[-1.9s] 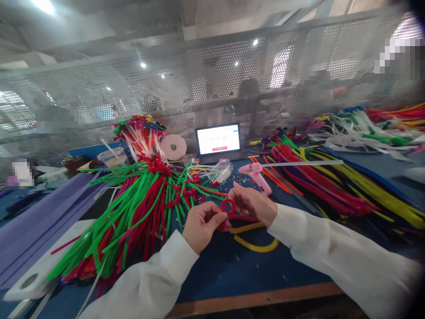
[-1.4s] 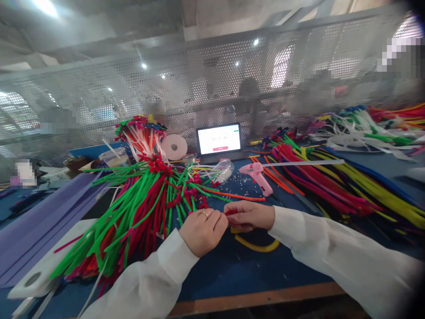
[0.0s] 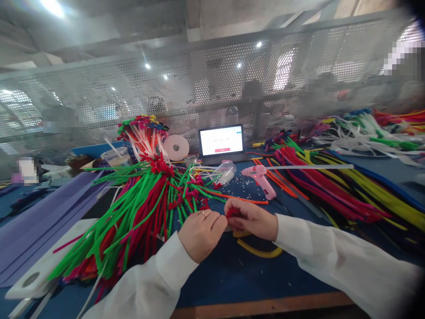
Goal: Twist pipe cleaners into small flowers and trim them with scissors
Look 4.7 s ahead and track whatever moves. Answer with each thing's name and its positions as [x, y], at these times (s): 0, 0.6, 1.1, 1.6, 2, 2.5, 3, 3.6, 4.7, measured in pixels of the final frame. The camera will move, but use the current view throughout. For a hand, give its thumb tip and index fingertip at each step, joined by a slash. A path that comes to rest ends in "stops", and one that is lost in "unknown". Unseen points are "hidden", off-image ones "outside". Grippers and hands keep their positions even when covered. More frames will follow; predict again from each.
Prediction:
red pipe cleaner flower: [232, 214] [231, 213] [227, 228] [234, 215] [233, 223] [228, 225] [228, 221] [228, 224] [232, 220]
left hand: [221, 222]/[224, 225] [223, 218]/[225, 222] [229, 218]/[226, 228] [225, 224]/[226, 227] [227, 219]/[227, 229] stops
right hand: [229, 220]/[229, 219] [231, 224]/[227, 215] [237, 224]/[233, 230] [229, 220]/[231, 221] [237, 226]/[233, 223] [236, 223]/[233, 227] [233, 219]/[233, 223] [234, 222]/[232, 223] [233, 214]/[235, 217]

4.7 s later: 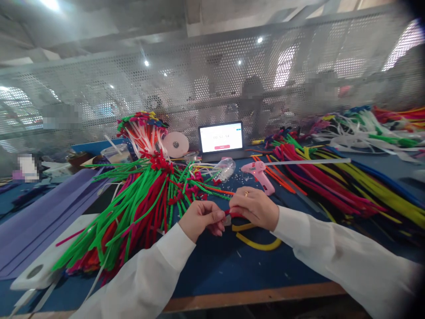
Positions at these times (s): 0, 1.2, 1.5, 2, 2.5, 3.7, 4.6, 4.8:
left hand: [227, 213]/[223, 221] [234, 215]/[234, 218] [235, 218]/[237, 220] [237, 220]/[237, 222] [238, 222]/[238, 223] [228, 215]/[229, 211] [222, 213]/[227, 210] [220, 216]/[224, 209]
right hand: [231, 208]/[233, 211] [231, 198]/[232, 209] [233, 202]/[237, 209] [232, 208]/[241, 210] [234, 219]/[238, 215] [233, 210]/[231, 208] [229, 204]/[232, 210] [228, 203]/[232, 211]

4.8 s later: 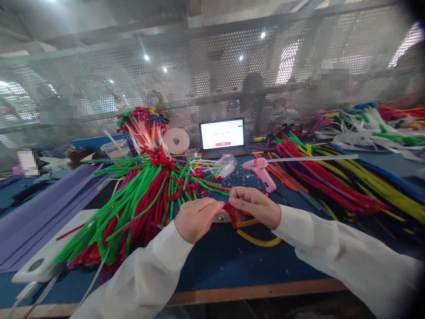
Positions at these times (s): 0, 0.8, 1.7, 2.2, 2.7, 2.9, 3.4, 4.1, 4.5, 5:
red pipe cleaner flower: [231, 211] [230, 214] [228, 219] [229, 216] [224, 209] [223, 211] [223, 202] [228, 203] [234, 210] [233, 205]
left hand: [222, 213]/[226, 206] [223, 212]/[229, 210] [225, 211]/[226, 215] [226, 210]/[226, 210] [224, 202]/[226, 207] [225, 202]/[226, 211] [229, 206]/[225, 210] [225, 204]/[224, 212] [231, 210]/[228, 218] [229, 208]/[227, 215]
right hand: [230, 199]/[234, 208] [234, 213]/[233, 209] [234, 214]/[231, 212] [234, 210]/[232, 210] [233, 202]/[233, 206] [232, 205]/[233, 209] [232, 204]/[232, 206] [238, 217]/[222, 197] [240, 225]/[228, 205] [239, 195]/[231, 198]

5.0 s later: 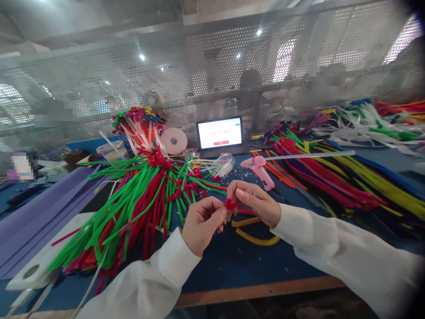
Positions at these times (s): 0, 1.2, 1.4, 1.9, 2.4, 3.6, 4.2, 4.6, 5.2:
red pipe cleaner flower: [230, 205] [229, 204] [230, 206] [228, 202] [223, 204] [179, 176] [182, 176] [183, 177] [182, 180]
yellow and red handled scissors: [244, 222] [244, 222] [244, 222] [244, 222] [244, 222] [236, 195] [233, 204] stops
left hand: [227, 208]/[225, 216] [224, 208]/[227, 207] [215, 206]/[228, 208] [220, 208]/[220, 186] [226, 208]/[225, 203] [181, 178]/[183, 180] [184, 179]/[187, 179] [182, 179]/[185, 181] [189, 182]/[187, 183]
right hand: [237, 195]/[228, 198] [232, 196]/[231, 199] [230, 204]/[230, 208] [234, 204]/[231, 208] [233, 207]/[223, 204] [240, 201]/[232, 211] [256, 219]/[226, 222] [255, 215]/[227, 224] [258, 220]/[228, 227]

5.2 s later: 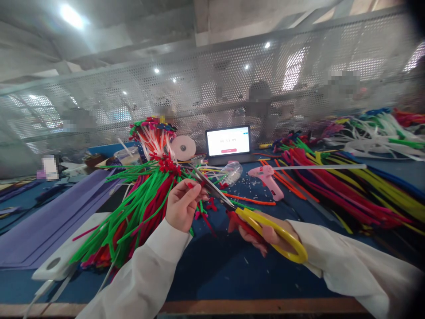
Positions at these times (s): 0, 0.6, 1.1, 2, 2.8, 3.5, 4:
red pipe cleaner flower: [193, 185] [191, 186] [193, 184] [169, 179] [181, 184] hidden hidden
yellow and red handled scissors: [242, 214] [242, 216] [244, 205] [242, 214] [239, 211] [241, 205] [247, 221]
left hand: [199, 188]/[198, 188] [199, 189]/[197, 189] [202, 187]/[202, 185] [180, 177]/[182, 176] [187, 184]/[188, 181] [187, 186]/[188, 185] [161, 174]/[162, 166]
right hand: [266, 229]/[236, 234] [252, 230]/[238, 235] [238, 214]/[247, 218] [241, 219]/[251, 210] [244, 215]/[250, 203] [245, 208]/[255, 200] [238, 206]/[253, 212]

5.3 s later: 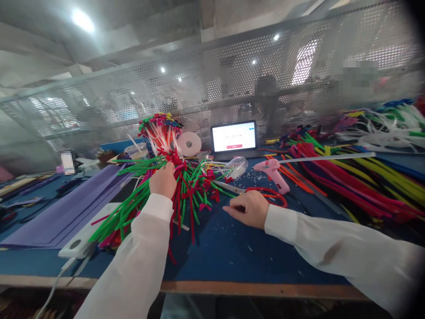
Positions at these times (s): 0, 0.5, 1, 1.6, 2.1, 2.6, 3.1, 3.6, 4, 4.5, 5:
magenta pipe cleaner piece: hidden [229, 191] [232, 190] [230, 189] [229, 190] [235, 205] [229, 192] [229, 193] [235, 203] [233, 196] [230, 199]
left hand: [173, 172]/[174, 171] [210, 189]/[219, 188] [232, 204]/[229, 196] [226, 188]/[225, 193] [231, 192]/[232, 200] [227, 205]/[231, 203] [232, 194]/[231, 206] [230, 192]/[232, 204] [231, 205]/[231, 208] [230, 199]/[229, 209] [230, 200]/[228, 210]
right hand: [227, 206]/[237, 214] [236, 189]/[236, 204] [236, 182]/[237, 191] [235, 186]/[238, 195] [237, 183]/[236, 193] [230, 195]/[236, 206] [237, 199]/[234, 203] [237, 200]/[233, 204] [232, 195]/[234, 202] [233, 199]/[233, 203] [234, 198]/[235, 205]

